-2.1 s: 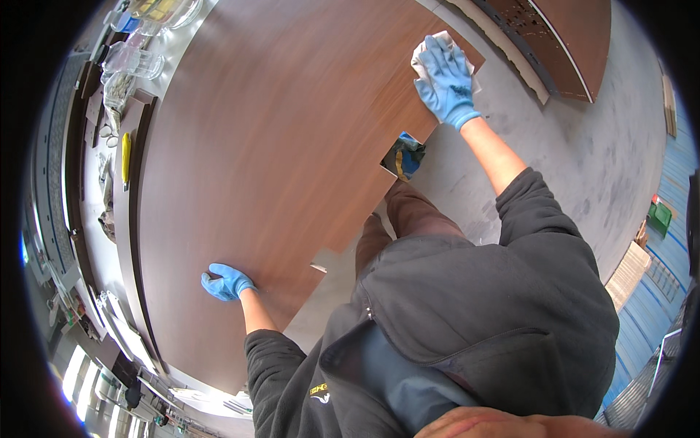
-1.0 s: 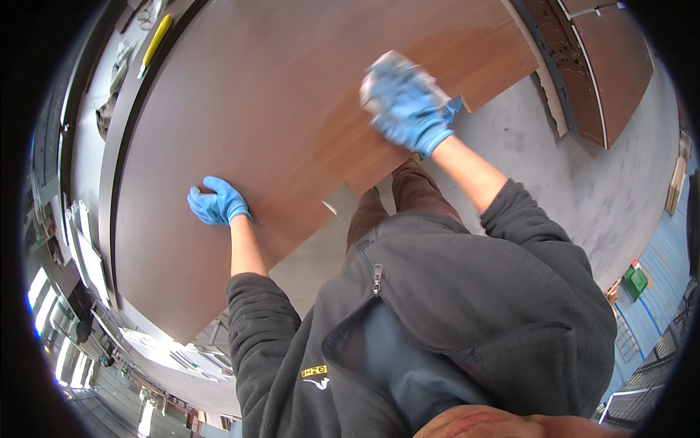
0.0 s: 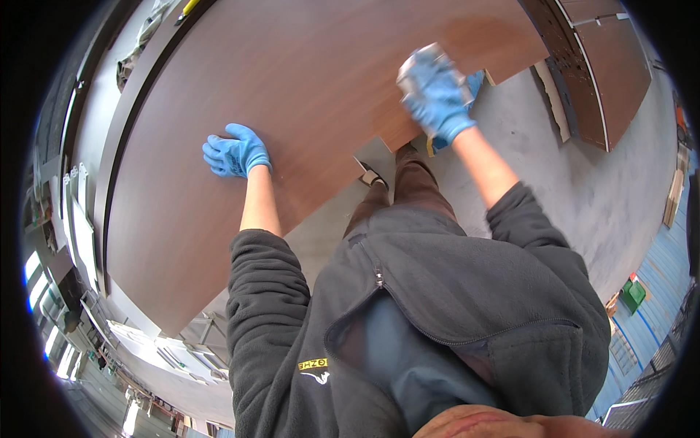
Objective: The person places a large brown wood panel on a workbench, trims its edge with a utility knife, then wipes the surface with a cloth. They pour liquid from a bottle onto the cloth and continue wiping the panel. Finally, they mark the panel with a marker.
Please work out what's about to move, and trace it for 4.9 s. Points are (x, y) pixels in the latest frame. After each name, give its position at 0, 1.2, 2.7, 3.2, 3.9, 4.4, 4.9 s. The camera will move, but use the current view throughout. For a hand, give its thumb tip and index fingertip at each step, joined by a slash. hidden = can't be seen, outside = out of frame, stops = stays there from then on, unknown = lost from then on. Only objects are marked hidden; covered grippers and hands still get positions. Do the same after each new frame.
off-white wiping cloth: (431, 77) (279, 212) (179, 313) (170, 323) (222, 227) (322, 145) (150, 280)
left hand: (231, 127)/(216, 137) (257, 295)/(254, 288) (263, 327)/(270, 322) (284, 338)/(290, 336) (236, 306)/(240, 303) (238, 314)/(243, 312) (217, 323)/(222, 319)
right hand: (409, 93)/(409, 80) (302, 242)/(273, 240) (190, 318)/(185, 324) (182, 332)/(174, 334) (217, 231)/(207, 220) (292, 131)/(309, 110) (158, 296)/(145, 285)

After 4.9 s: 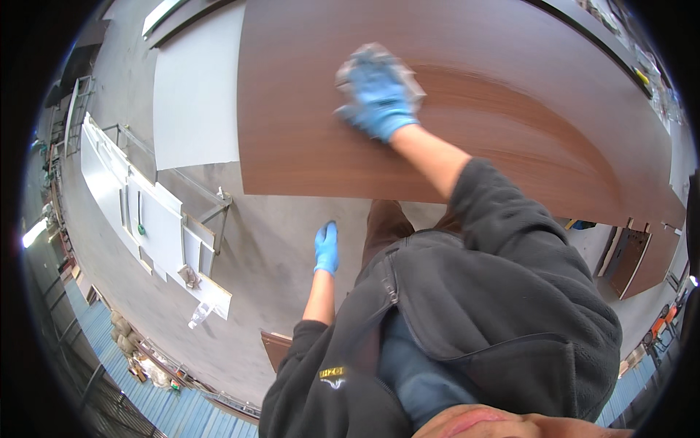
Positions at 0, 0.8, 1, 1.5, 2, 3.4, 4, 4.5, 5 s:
off-white wiping cloth: (378, 79) (340, 118) (481, 99) (615, 212) (612, 215) (535, 61) (270, 168) (293, 28) (285, 180)
left hand: (332, 224)/(333, 223) (333, 231)/(333, 232) (325, 205)/(335, 206) (364, 201)/(347, 187) (359, 199)/(345, 195) (368, 201)/(374, 196) (285, 220)/(303, 218) (264, 216)/(277, 211) (226, 245)/(237, 245)
right hand: (342, 109)/(345, 73) (315, 151)/(312, 112) (455, 104)/(464, 79) (619, 198)/(628, 201) (614, 203)/(624, 207) (509, 58)/(527, 32) (265, 193)/(242, 178) (266, 45)/(270, 27) (290, 221)/(265, 206)

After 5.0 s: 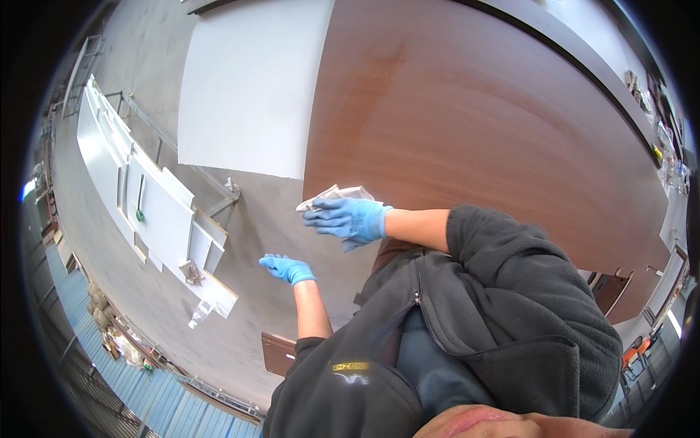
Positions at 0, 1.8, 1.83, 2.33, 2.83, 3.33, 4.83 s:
off-white wiping cloth: (339, 201) (419, 150) (423, 153) (431, 152) stops
left hand: (257, 259)/(264, 255) (302, 159)/(271, 161) (303, 150)/(274, 151) (310, 130)/(286, 129) stops
right hand: (347, 249)/(320, 230) (409, 156)/(412, 136) (413, 139)/(416, 126) (405, 91)/(411, 92) (405, 87)/(406, 100) (402, 85)/(405, 97) (401, 84)/(406, 93)

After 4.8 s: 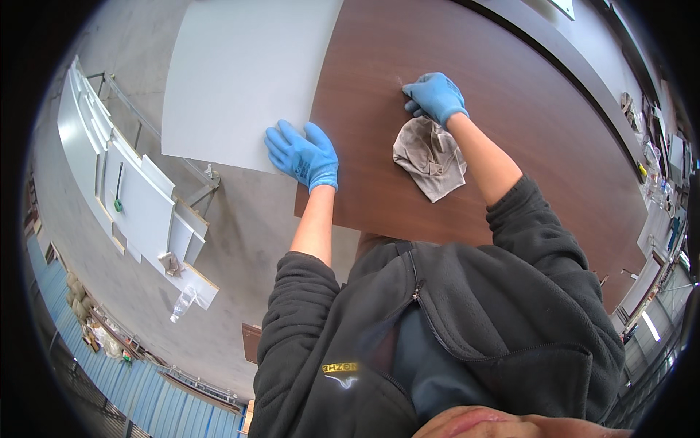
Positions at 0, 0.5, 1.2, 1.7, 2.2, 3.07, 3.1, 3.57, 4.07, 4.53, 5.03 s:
off-white wiping cloth: (430, 158) (430, 158) (430, 158) (430, 158) (430, 158) (430, 158) (430, 158) (430, 158) (436, 154) (310, 74) (450, 142)
left hand: (308, 124)/(282, 121) (309, 125)/(282, 122) (308, 124)/(281, 122) (308, 124)/(283, 122) (309, 123)/(282, 121) (309, 124)/(282, 122) (309, 124)/(282, 122) (309, 123)/(282, 121) (450, 176)/(431, 133) (305, 70)/(302, 67) (447, 159)/(458, 132)
right hand: (404, 86)/(408, 95) (406, 86)/(407, 94) (401, 81)/(406, 91) (403, 81)/(405, 90) (404, 82)/(407, 92) (399, 78)/(403, 88) (399, 79)/(404, 89) (402, 84)/(409, 94) (475, 103)/(481, 96) (476, 112)/(487, 103) (478, 110)/(487, 104)

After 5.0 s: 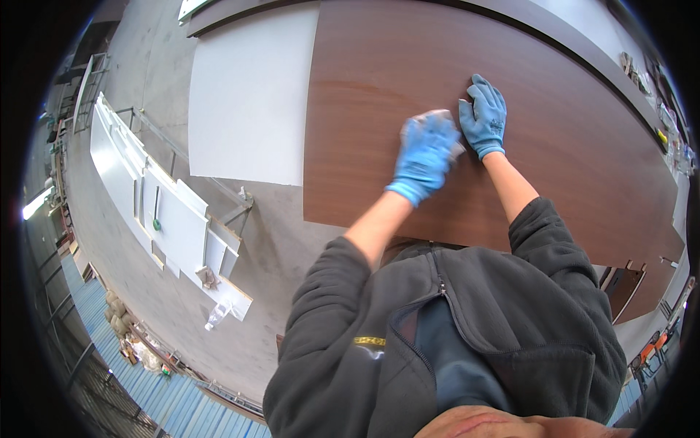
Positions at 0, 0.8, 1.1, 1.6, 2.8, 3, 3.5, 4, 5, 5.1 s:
off-white wiping cloth: (435, 134) (340, 75) (323, 97) (418, 133) (618, 217) (597, 145) (325, 74) (359, 94) (635, 171) (627, 142)
left hand: (440, 152)/(443, 122) (389, 84)/(381, 71) (344, 94)/(318, 77) (375, 144)/(358, 126) (375, 165)/(351, 153) (384, 167)/(360, 153) (408, 175)/(375, 154) (403, 173)/(372, 155) (370, 172)/(347, 157) (376, 173)/(354, 157)
right hand: (464, 99)/(471, 90) (471, 96)/(476, 88) (467, 96)/(474, 88) (411, 127)/(423, 97) (621, 202)/(629, 212) (591, 132)/(609, 133) (299, 86)/(311, 53) (343, 114)/(343, 80) (633, 161)/(644, 169) (620, 131)/(636, 134)

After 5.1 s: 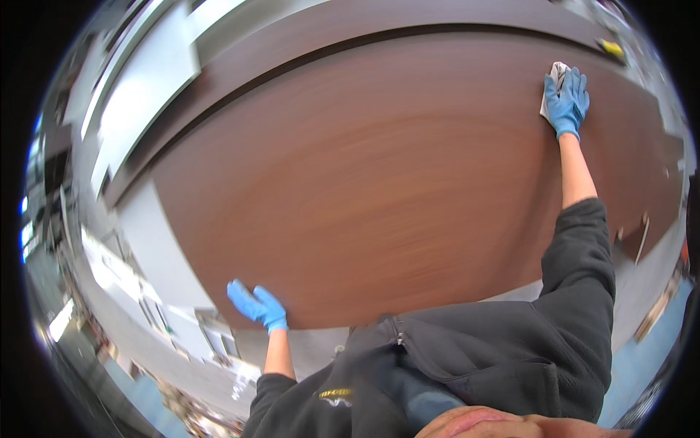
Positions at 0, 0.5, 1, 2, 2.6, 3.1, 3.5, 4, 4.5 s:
off-white wiping cloth: (558, 90) (217, 157) (184, 219) (595, 120) (546, 133) (605, 125) (608, 128) (583, 172) (596, 172)
left hand: (256, 286)/(236, 281) (272, 282)/(244, 277) (275, 280)/(249, 274) (347, 209)/(310, 203) (445, 167)/(413, 147) (430, 171)/(402, 151) (431, 173)/(405, 152) (435, 173)/(406, 152) (437, 173)/(410, 153)
right hand: (544, 78)/(569, 67) (203, 173)/(197, 132) (182, 243)/(168, 214) (589, 110)/(600, 108) (532, 142)/(542, 116) (598, 120)/(606, 109) (597, 121)/(612, 109) (570, 185)/(580, 153) (582, 177)/(595, 150)

